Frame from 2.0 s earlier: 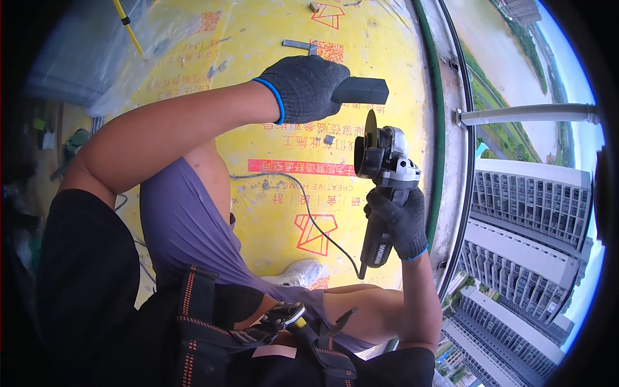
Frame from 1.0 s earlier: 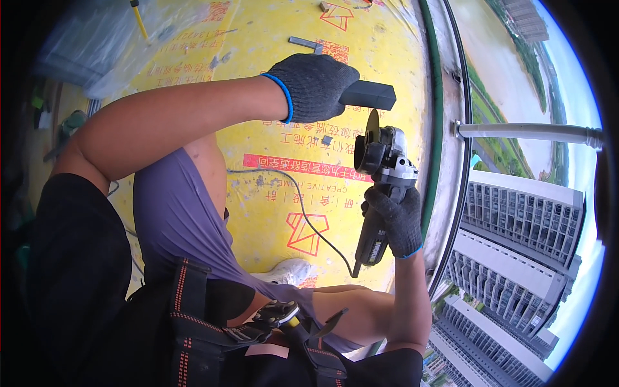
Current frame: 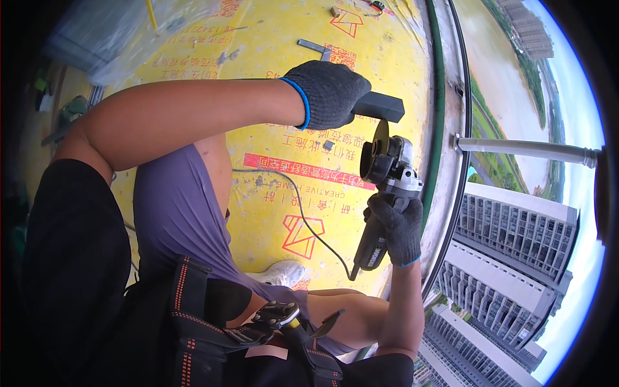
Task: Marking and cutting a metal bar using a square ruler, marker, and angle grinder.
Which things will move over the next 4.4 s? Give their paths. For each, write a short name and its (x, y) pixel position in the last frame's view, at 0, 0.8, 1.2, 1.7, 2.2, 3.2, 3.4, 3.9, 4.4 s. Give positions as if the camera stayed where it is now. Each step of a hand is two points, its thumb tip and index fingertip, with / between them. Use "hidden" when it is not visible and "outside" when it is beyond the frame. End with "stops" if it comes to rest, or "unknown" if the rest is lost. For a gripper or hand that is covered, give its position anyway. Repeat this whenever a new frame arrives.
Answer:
black and silver angle grinder: (393, 186) (394, 184) (394, 183) (393, 182) (391, 183) (387, 180) (386, 179) (382, 193) (381, 190)
long dark gray metal bar: (371, 104) (371, 104) (370, 104) (368, 103) (362, 100) (352, 95) (352, 96) (355, 97) (359, 101)
left hand: (348, 109)/(349, 97) (345, 110)/(349, 97) (344, 111)/(348, 97) (343, 109)/(348, 96) (340, 108)/(347, 92) (334, 104)/(341, 94) (336, 106)/(341, 95) (339, 111)/(337, 99) (342, 114)/(339, 104)

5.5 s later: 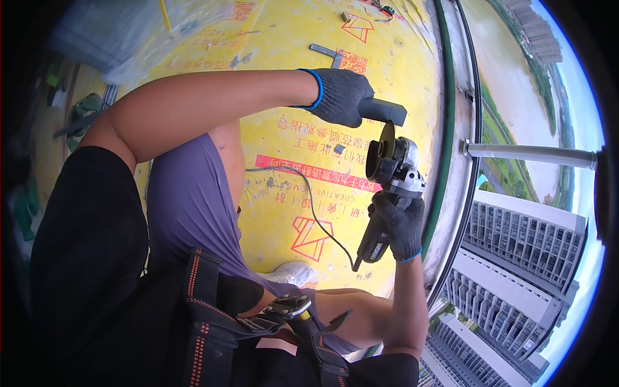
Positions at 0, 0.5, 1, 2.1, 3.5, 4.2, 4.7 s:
black and silver angle grinder: (396, 184) (404, 179) (401, 182) (402, 182) (413, 197) (406, 198) (403, 198)
left hand: (353, 120)/(349, 110) (351, 124)/(347, 118) (351, 122)/(350, 117) (350, 122)/(344, 117) (359, 117)/(367, 97) (366, 117)/(370, 96) (369, 119)/(370, 102)
right hand: (378, 198)/(381, 192) (385, 190)/(388, 182) (381, 193)/(386, 185) (381, 190)/(387, 181) (399, 201)/(393, 196) (389, 201)/(388, 195) (389, 200)/(381, 195)

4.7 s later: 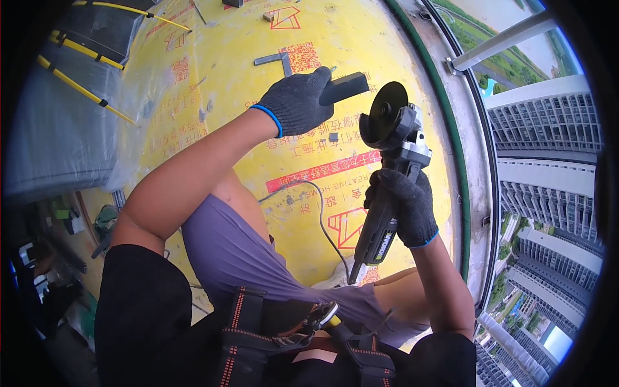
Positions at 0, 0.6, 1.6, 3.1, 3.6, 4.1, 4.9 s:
black and silver angle grinder: (399, 164) (370, 172) (368, 169) (371, 162) stops
left hand: (329, 106)/(321, 88) (332, 139)/(329, 78) (329, 151)/(328, 81) (332, 150)/(330, 82) (339, 152)/(327, 89) (335, 146)/(326, 86) (334, 146)/(326, 84)
right hand: (384, 176)/(378, 172) (358, 177)/(353, 172) (354, 175)/(350, 168) (356, 172)/(353, 170) (357, 169)/(354, 166) stops

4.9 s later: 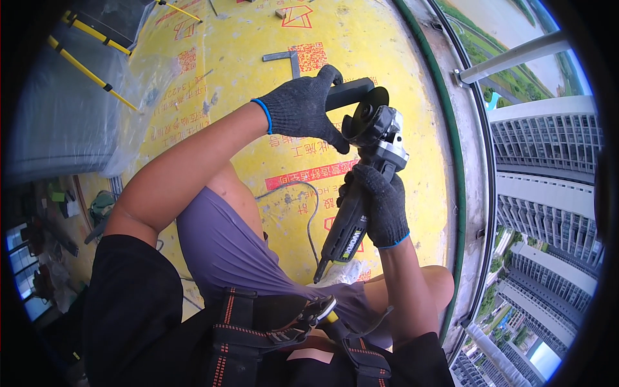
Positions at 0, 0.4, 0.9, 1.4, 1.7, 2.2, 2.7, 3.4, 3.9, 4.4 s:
black and silver angle grinder: (376, 164) (377, 164) (379, 163) (380, 161) (381, 161) (382, 159) (384, 158) (383, 156) (383, 154) (396, 168)
left hand: (339, 148)/(335, 86) (339, 147)/(334, 85) (340, 144)/(334, 85) (345, 146)/(331, 83) (346, 146)/(331, 82) (345, 143)/(331, 82) (347, 143)/(329, 81) (348, 140)/(330, 81) (337, 129)/(331, 79) (328, 110)/(331, 90)
right hand: (358, 171)/(357, 166) (359, 170)/(357, 167) (360, 168)/(358, 166) (362, 165)/(358, 165) (361, 165)/(358, 166) (362, 164)/(359, 165) (364, 162)/(359, 164) (364, 159)/(359, 161) (366, 158)/(362, 157) (382, 170)/(374, 169)

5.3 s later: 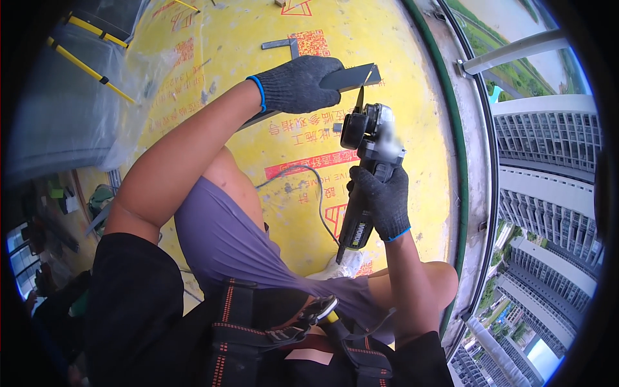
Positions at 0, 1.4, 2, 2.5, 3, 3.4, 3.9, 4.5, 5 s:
black and silver angle grinder: (377, 162) (358, 162) (356, 160) (357, 160) (367, 160) (365, 158) stops
left hand: (336, 96)/(339, 83) (325, 93)/(338, 84) (336, 75)/(340, 80) (334, 76)/(340, 79) (336, 78)/(341, 84) (337, 78)/(341, 83) (335, 82)/(341, 81) (332, 75)/(335, 83) (333, 76)/(334, 76)
right hand: (355, 171)/(362, 164) (336, 159)/(354, 152) (335, 160)/(348, 153) (334, 162)/(346, 156) (345, 166)/(354, 158) (342, 163)/(351, 158) (334, 161)/(346, 154) (337, 161)/(347, 154) (342, 161)/(352, 154)

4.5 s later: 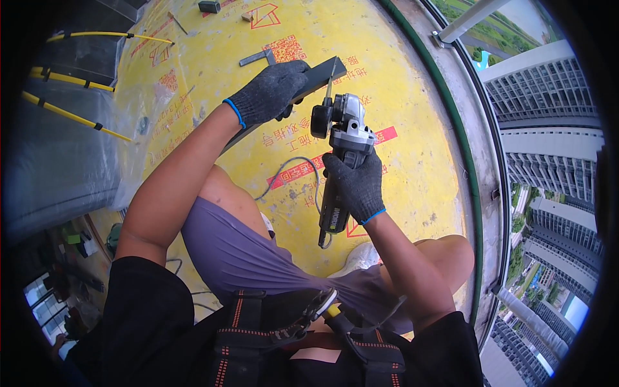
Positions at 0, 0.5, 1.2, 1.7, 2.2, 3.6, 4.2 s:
black and silver angle grinder: (349, 151) (352, 151) (355, 150) (354, 150) (348, 149) (350, 138) (382, 131)
long dark gray metal bar: (315, 76) (315, 76) (314, 77) (315, 77) (316, 78) (312, 78) (303, 76)
left hand: (301, 77)/(308, 84) (302, 78)/(304, 77) (304, 78)/(304, 78) (305, 77)/(304, 78) (306, 78)/(304, 79) (305, 85)/(320, 67) (307, 99)/(311, 83)
right hand: (326, 159)/(337, 149) (333, 157)/(342, 148) (333, 160)/(341, 154) (330, 159)/(339, 152) (324, 156)/(337, 146) (328, 142)/(338, 134) (360, 142)/(379, 128)

